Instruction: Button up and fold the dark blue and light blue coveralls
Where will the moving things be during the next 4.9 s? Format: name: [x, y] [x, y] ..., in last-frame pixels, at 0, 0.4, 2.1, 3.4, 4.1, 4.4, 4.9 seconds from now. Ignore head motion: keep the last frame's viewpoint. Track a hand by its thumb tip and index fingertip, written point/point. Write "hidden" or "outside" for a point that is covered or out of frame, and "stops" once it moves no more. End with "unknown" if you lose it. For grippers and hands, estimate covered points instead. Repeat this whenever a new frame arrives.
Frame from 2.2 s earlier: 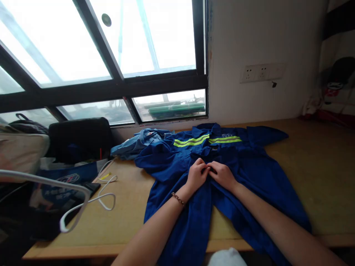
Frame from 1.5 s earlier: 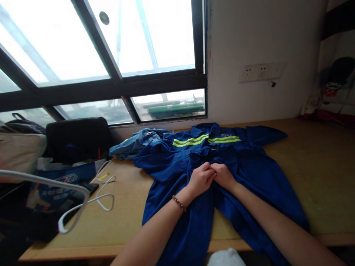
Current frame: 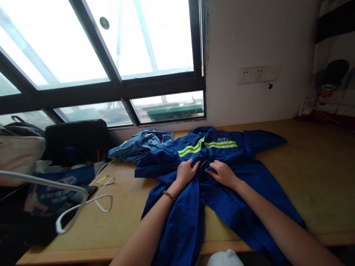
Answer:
dark blue coverall jacket with reflective stripes: [208, 170] [215, 177] [149, 154] [146, 156] stops
left hand: [199, 162]/[194, 168] [217, 184]/[208, 184] [154, 157]/[151, 150] [208, 172]/[211, 171] [206, 176]/[201, 180] stops
right hand: [208, 169]/[211, 172] [212, 164]/[210, 158] [219, 165]/[218, 169] [220, 165]/[220, 169] [220, 166]/[226, 173] stops

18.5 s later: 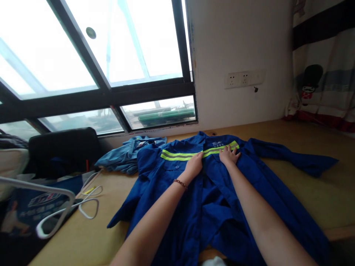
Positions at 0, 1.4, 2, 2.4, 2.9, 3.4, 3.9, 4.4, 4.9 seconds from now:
left hand: [199, 159]/[204, 153] [184, 153]/[183, 151] [205, 160]/[204, 162] [180, 145]/[180, 146] [206, 159]/[206, 160] [203, 158]/[201, 157] [202, 156]/[200, 157] [202, 159]/[199, 154] [199, 153]/[199, 150]
right hand: [222, 149]/[227, 146] [204, 162]/[206, 159] [208, 159]/[210, 161] [215, 144]/[213, 146] [209, 150]/[207, 152] [204, 156]/[203, 156] [203, 157]/[204, 156] [203, 156]/[205, 158] [202, 152]/[203, 153]

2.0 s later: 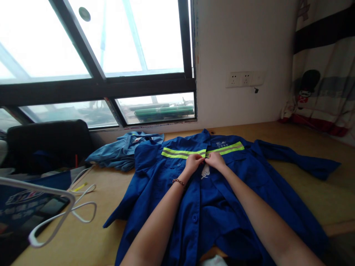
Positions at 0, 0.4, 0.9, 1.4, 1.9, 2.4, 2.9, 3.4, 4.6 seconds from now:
dark blue coverall jacket with reflective stripes: [204, 188] [203, 188] [204, 188] [203, 188] [204, 189] [204, 189] [203, 181] [201, 176] [203, 179]
left hand: [204, 159]/[204, 160] [180, 143]/[179, 143] [205, 157]/[206, 158] [203, 156]/[200, 156] [202, 154]/[199, 155] [202, 157]/[198, 152] [198, 151]/[198, 148] [197, 148]/[197, 145] [197, 166]/[202, 162]
right hand: [207, 158]/[209, 160] [216, 143]/[213, 145] [209, 148]/[207, 150] [203, 155]/[203, 154] [202, 156]/[203, 155] [203, 154]/[204, 156] [201, 151]/[202, 152] [203, 162]/[203, 160] [205, 164]/[203, 159]

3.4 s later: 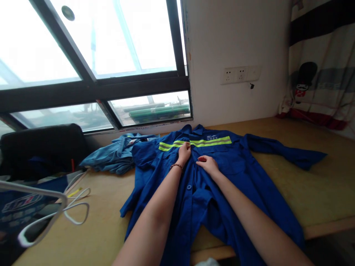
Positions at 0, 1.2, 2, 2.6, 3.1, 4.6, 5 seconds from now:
dark blue coverall jacket with reflective stripes: [197, 176] [198, 180] [196, 182] [196, 183] [196, 183] [197, 180] [196, 174]
left hand: [192, 148]/[192, 145] [192, 167]/[196, 162] [192, 162]/[190, 162] [193, 165]/[191, 164] [193, 164]/[192, 164] [194, 164]/[192, 159] [193, 156]/[192, 152]
right hand: [197, 162]/[199, 160] [200, 164]/[198, 159] [196, 159]/[192, 160] [195, 163]/[191, 163] [195, 164]/[194, 164] [195, 162]/[198, 169] [200, 178]/[200, 174]

